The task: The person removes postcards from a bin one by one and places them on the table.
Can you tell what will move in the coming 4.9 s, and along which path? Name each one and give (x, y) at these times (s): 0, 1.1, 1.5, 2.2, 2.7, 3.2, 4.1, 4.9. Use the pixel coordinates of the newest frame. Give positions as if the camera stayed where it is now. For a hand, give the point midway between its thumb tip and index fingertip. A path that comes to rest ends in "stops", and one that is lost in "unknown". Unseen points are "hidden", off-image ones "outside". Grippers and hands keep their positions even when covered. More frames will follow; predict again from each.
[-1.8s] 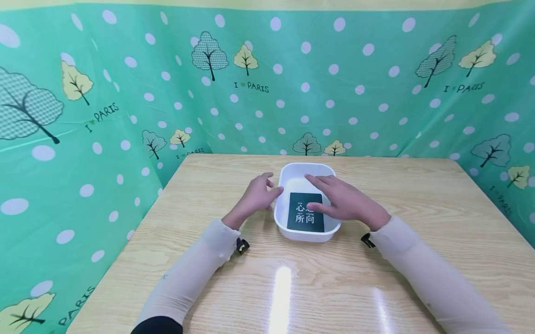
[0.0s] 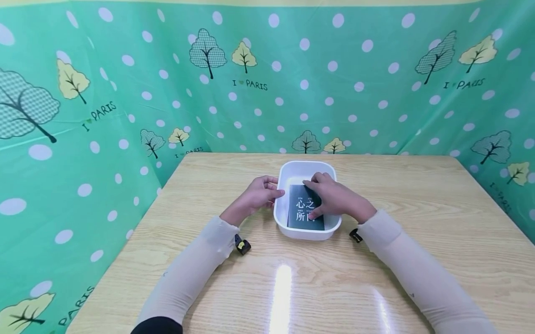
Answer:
dark green postcard with four large characters: (306, 207) (308, 201) (313, 187) (342, 166) (360, 172) (365, 182) (361, 198) (360, 198)
right hand: (303, 201) (309, 179) (319, 164) (357, 141) (373, 145) (372, 156) (362, 185) (360, 183)

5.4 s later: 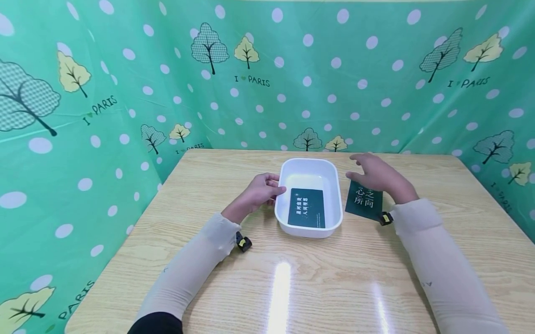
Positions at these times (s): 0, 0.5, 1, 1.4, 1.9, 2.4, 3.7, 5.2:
dark green postcard with two text lines: (307, 208) (307, 208) (307, 208) (307, 208) (307, 207) (306, 205) (307, 198) (363, 166)
right hand: (347, 166) (321, 171) (306, 187) (302, 197) (303, 205) (303, 201) (313, 175) (381, 141)

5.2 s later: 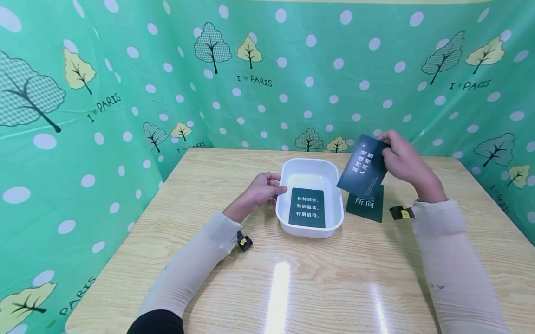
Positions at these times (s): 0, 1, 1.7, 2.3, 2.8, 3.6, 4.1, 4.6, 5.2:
dark green postcard with two text lines: (364, 166) (368, 192) stops
right hand: (382, 142) (376, 169) (366, 180) (365, 184) (365, 185) (360, 173) (347, 165) (331, 166) (311, 183)

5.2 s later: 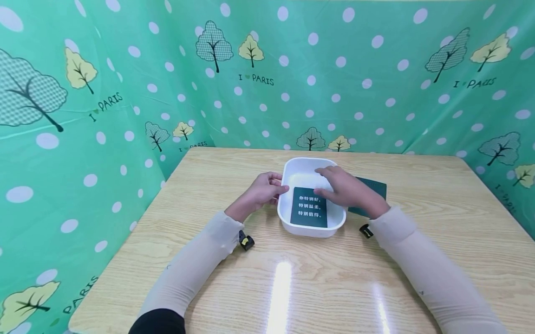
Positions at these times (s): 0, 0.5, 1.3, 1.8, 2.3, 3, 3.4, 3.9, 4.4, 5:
dark green postcard with three text lines: (308, 206) (308, 206) (310, 206) (310, 204) (311, 201) (310, 198) (314, 195) (325, 178) (351, 166) (373, 169)
right hand: (313, 182) (308, 194) (309, 197) (309, 196) (310, 192) (312, 178) (317, 171) (334, 154) (364, 138) (388, 140)

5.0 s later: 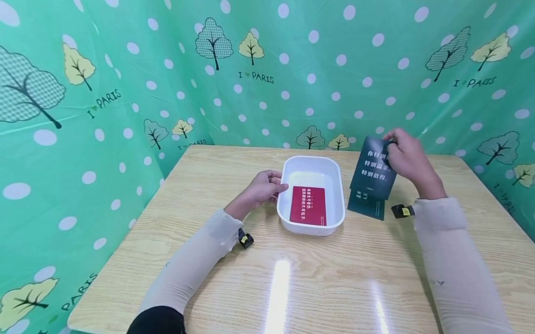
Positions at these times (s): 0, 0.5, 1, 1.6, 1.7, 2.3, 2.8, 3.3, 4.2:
dark green postcard with three text lines: (374, 168) (374, 184) (370, 191) stops
right hand: (389, 139) (381, 156) (372, 175) (369, 181) (369, 181) (368, 183) (368, 183) (362, 172) (331, 169)

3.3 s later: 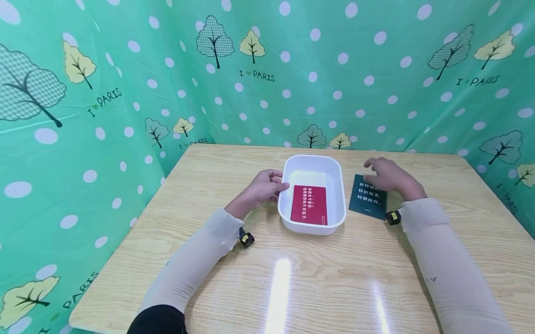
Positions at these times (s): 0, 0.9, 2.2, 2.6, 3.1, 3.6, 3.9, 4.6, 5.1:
right hand: (363, 171) (332, 168) (309, 193) stops

